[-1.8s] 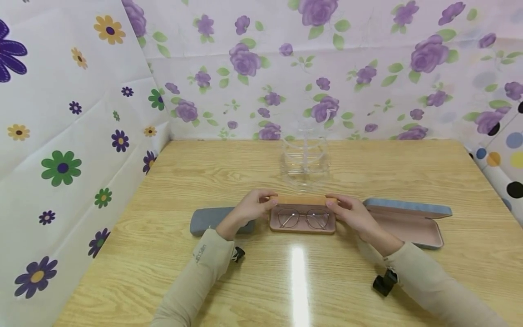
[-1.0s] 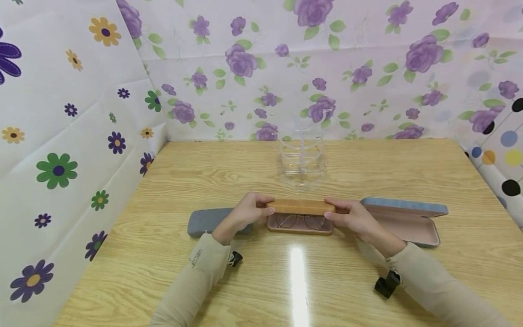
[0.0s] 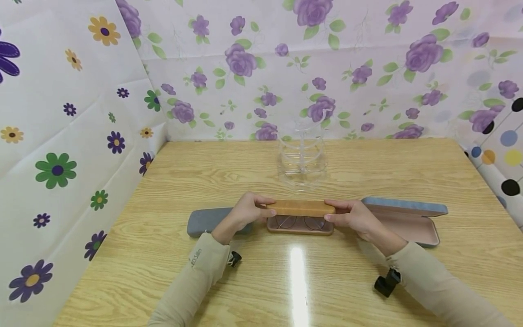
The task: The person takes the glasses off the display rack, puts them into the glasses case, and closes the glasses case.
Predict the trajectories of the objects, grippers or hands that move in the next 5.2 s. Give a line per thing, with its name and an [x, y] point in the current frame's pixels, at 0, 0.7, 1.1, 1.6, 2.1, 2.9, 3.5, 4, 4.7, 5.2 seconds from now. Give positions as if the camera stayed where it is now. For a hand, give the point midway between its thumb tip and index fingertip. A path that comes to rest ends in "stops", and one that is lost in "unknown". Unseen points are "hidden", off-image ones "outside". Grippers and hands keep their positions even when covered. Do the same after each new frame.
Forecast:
left hand: [274, 207] [273, 210] [273, 211] [274, 211] [273, 213] [273, 180] [272, 162] [271, 156] [274, 156] [276, 161]
right hand: [320, 208] [319, 211] [319, 212] [319, 213] [320, 214] [323, 180] [325, 161] [325, 155] [326, 154] [322, 158]

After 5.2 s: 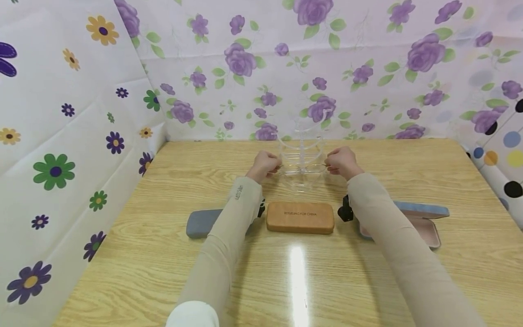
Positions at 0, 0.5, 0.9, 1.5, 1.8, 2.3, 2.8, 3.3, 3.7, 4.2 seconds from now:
gold wire-frame glasses: [302, 165] [303, 165] [302, 165] [301, 166] [301, 168] [301, 173] [302, 178] [302, 186] [303, 191] [304, 199]
left hand: [276, 162] [277, 160] [276, 159] [274, 160] [274, 161] [273, 164] [272, 169] [272, 176] [273, 181] [274, 185]
right hand: [322, 159] [322, 158] [322, 157] [322, 158] [322, 159] [325, 161] [326, 164] [328, 172] [329, 178] [330, 183]

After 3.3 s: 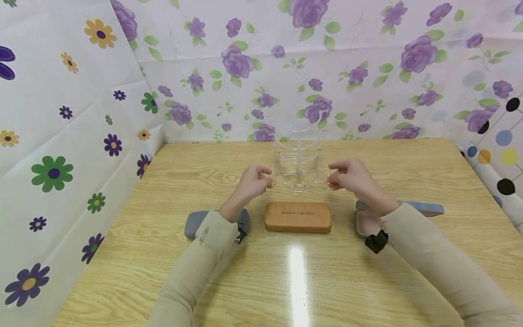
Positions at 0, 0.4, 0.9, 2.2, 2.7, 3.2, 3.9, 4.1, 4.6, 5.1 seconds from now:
gold wire-frame glasses: [299, 185] [300, 191] [301, 198] [300, 205] [300, 204] stops
left hand: [270, 176] [271, 181] [271, 185] [271, 190] [271, 190] stops
right hand: [324, 172] [326, 177] [327, 182] [325, 191] [324, 190] [323, 186] [321, 185] [321, 187] [321, 189] [319, 191]

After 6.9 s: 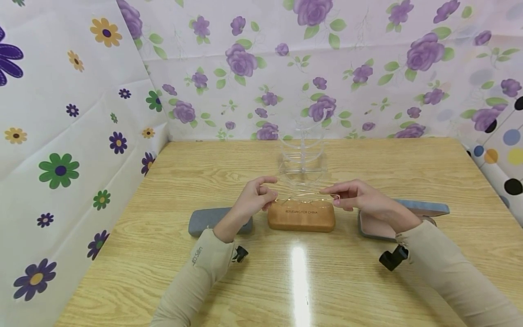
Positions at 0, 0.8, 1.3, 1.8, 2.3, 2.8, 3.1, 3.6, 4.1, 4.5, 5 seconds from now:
gold wire-frame glasses: [304, 200] [305, 201] [305, 202] [305, 202] [304, 201] [305, 201] [305, 200] [306, 201] [315, 200] [327, 201] [342, 201]
left hand: [275, 186] [279, 190] [280, 189] [282, 193] [281, 196] [281, 197] [282, 198] [282, 201] [291, 199] [301, 198] [311, 200]
right hand: [322, 196] [323, 197] [324, 197] [324, 198] [324, 197] [324, 197] [324, 197] [326, 197] [336, 195] [347, 196] [364, 197]

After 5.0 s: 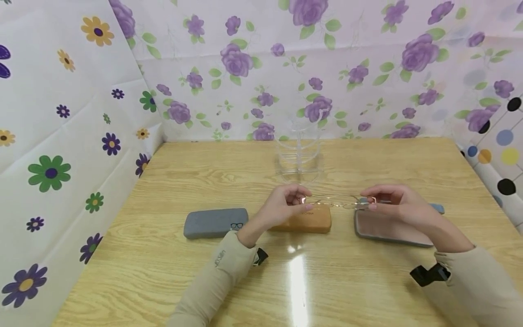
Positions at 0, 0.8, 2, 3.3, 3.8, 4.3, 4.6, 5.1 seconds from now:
gold wire-frame glasses: [338, 203] [366, 209] [389, 219] [395, 226] stops
left hand: [307, 201] [332, 207] [352, 216] [354, 224] [356, 227] [358, 203] [356, 191] [365, 198]
right hand: [360, 198] [388, 205] [410, 217] [417, 224] [418, 223] [431, 212] [432, 207] [421, 204]

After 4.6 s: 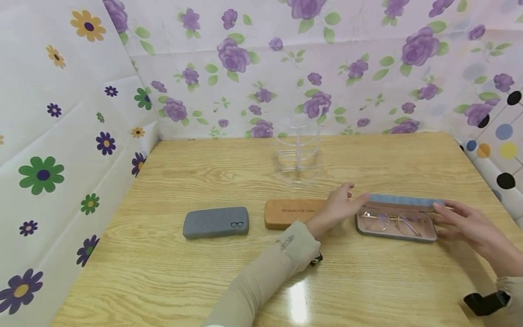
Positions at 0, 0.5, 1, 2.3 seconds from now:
left hand: [356, 189] [365, 195] [366, 199] unknown
right hand: [432, 203] [421, 200] [420, 202] unknown

